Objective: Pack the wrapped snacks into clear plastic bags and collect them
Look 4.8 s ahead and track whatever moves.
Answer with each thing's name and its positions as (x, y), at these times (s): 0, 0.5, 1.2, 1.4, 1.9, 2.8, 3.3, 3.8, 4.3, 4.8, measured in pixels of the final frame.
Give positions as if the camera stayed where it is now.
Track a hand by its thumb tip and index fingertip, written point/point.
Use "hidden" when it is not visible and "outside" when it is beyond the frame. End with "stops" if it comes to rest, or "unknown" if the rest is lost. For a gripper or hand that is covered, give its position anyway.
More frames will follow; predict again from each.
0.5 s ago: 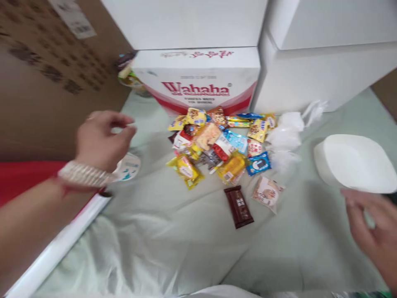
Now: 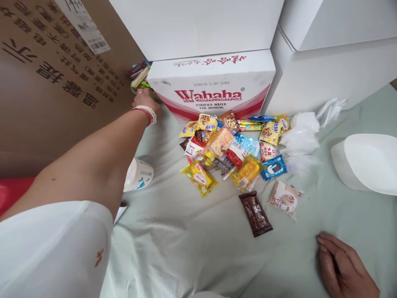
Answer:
clear round plastic bowl: (144, 106) (142, 122) (208, 145) (185, 107) outside (347, 133) stops
clear thin plastic bag: (300, 161) (300, 161) (300, 161) (300, 161) (300, 161) (300, 161) (317, 205) (267, 243) (275, 287) (272, 231)
bunch of wrapped snack bars: (140, 94) (140, 111) (209, 141) (224, 123) (219, 127) stops
right hand: (321, 252)/(315, 240) (324, 248)/(318, 238) (325, 247)/(316, 236) (328, 249)/(318, 238) outside (358, 143)/(357, 131) (318, 216)/(321, 198) (303, 256)/(303, 249) outside (301, 271)/(282, 255)

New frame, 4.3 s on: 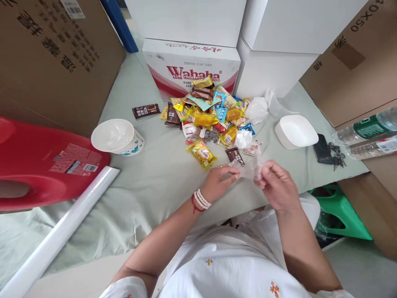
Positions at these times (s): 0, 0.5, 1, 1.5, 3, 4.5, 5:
clear thin plastic bag: (248, 168) (245, 153) (244, 173) (237, 192) (223, 190) (206, 197) (222, 205)
left hand: (243, 177)/(240, 173) (235, 180)/(237, 182) (237, 176)/(232, 181) (218, 171)/(214, 178) (231, 223)/(232, 219) unknown
right hand: (262, 167)/(262, 175) (260, 161)/(252, 168) (245, 177)/(244, 180) (255, 174)/(252, 176) (245, 216)/(245, 223) (226, 177)/(228, 182) (254, 184)/(254, 186)

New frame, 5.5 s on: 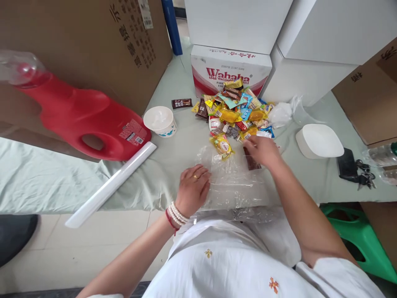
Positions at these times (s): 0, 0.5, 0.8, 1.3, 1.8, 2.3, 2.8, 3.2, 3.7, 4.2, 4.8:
yellow wrapped snack cake: (222, 146) (257, 134) (220, 171) (221, 177) (225, 177) (225, 177) (224, 177) (221, 179) (227, 175) (232, 174) (274, 155)
clear thin plastic bag: (234, 184) (225, 180) (225, 180) (225, 180) (225, 180) (222, 170) (216, 172) (216, 179) (227, 175) (232, 174) (275, 155)
left hand: (207, 182)/(212, 177) (214, 186)/(216, 171) (213, 182)/(212, 165) (203, 187)/(205, 168) (193, 201)/(199, 200) (187, 157)/(187, 150) (218, 182)/(225, 177) (188, 162)/(191, 163) (222, 176)/(224, 181) (225, 177)/(220, 173) (220, 189)/(223, 184)
right hand: (246, 142)/(248, 147) (251, 140)/(257, 135) (228, 179)/(224, 171) (230, 185)/(226, 178) (253, 204)/(245, 205) (246, 156)/(245, 153) (228, 171)/(219, 169) (231, 188)/(215, 184) (230, 191)/(221, 185) (242, 178)/(240, 177) unknown

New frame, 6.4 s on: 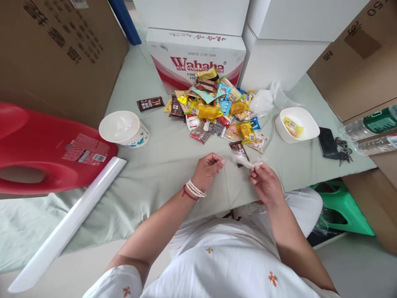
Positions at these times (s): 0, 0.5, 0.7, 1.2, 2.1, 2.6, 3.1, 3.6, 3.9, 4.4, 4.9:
clear thin plastic bag: (243, 161) (235, 166) (237, 163) (242, 168) (230, 167) (229, 166) (229, 168) (234, 161) (221, 170) (221, 156) (237, 158)
left hand: (226, 161)/(220, 164) (231, 171)/(227, 158) (225, 163)/(219, 163) (232, 178)/(227, 180) (213, 157)/(209, 156) (213, 155)/(205, 151) (232, 163)/(230, 169) (207, 161)/(203, 164) (182, 156)/(178, 160) (200, 168)/(196, 172) (231, 153)/(227, 152)
right hand: (255, 166)/(255, 168) (240, 161)/(241, 164) (252, 156)/(249, 156) (248, 154)/(250, 153) (245, 160)/(246, 163) (246, 159)/(244, 159) (236, 175)/(229, 170) (260, 157)/(257, 159) (260, 155)/(261, 160) (238, 157)/(242, 159) (247, 169)/(242, 163)

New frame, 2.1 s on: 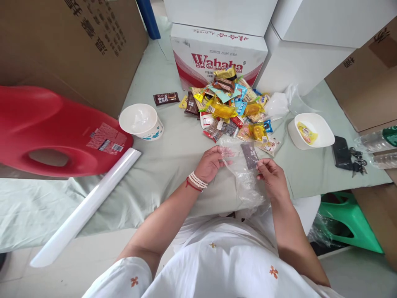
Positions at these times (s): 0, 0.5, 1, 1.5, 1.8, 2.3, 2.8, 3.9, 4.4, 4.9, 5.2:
clear thin plastic bag: (242, 168) (241, 166) (243, 169) (251, 163) (235, 171) (236, 157) (252, 161) (233, 158) (225, 173) (236, 177) (220, 166)
left hand: (227, 156)/(223, 155) (225, 154)/(218, 149) (247, 164)/(242, 169) (223, 159)/(216, 163) (198, 152)/(192, 156) (215, 167)/(209, 169) (246, 154)/(240, 152) (199, 168)/(190, 133) (196, 185)/(189, 182) (227, 175)/(221, 183) (190, 160)/(193, 167)
right hand: (258, 161)/(257, 165) (258, 161)/(256, 161) (249, 176)/(242, 171) (275, 160)/(271, 162) (276, 159)/(275, 163) (252, 159)/(254, 161) (261, 172)/(255, 164) (276, 142)/(276, 148) (255, 153)/(258, 157) (253, 154)/(257, 158) (262, 152)/(254, 152)

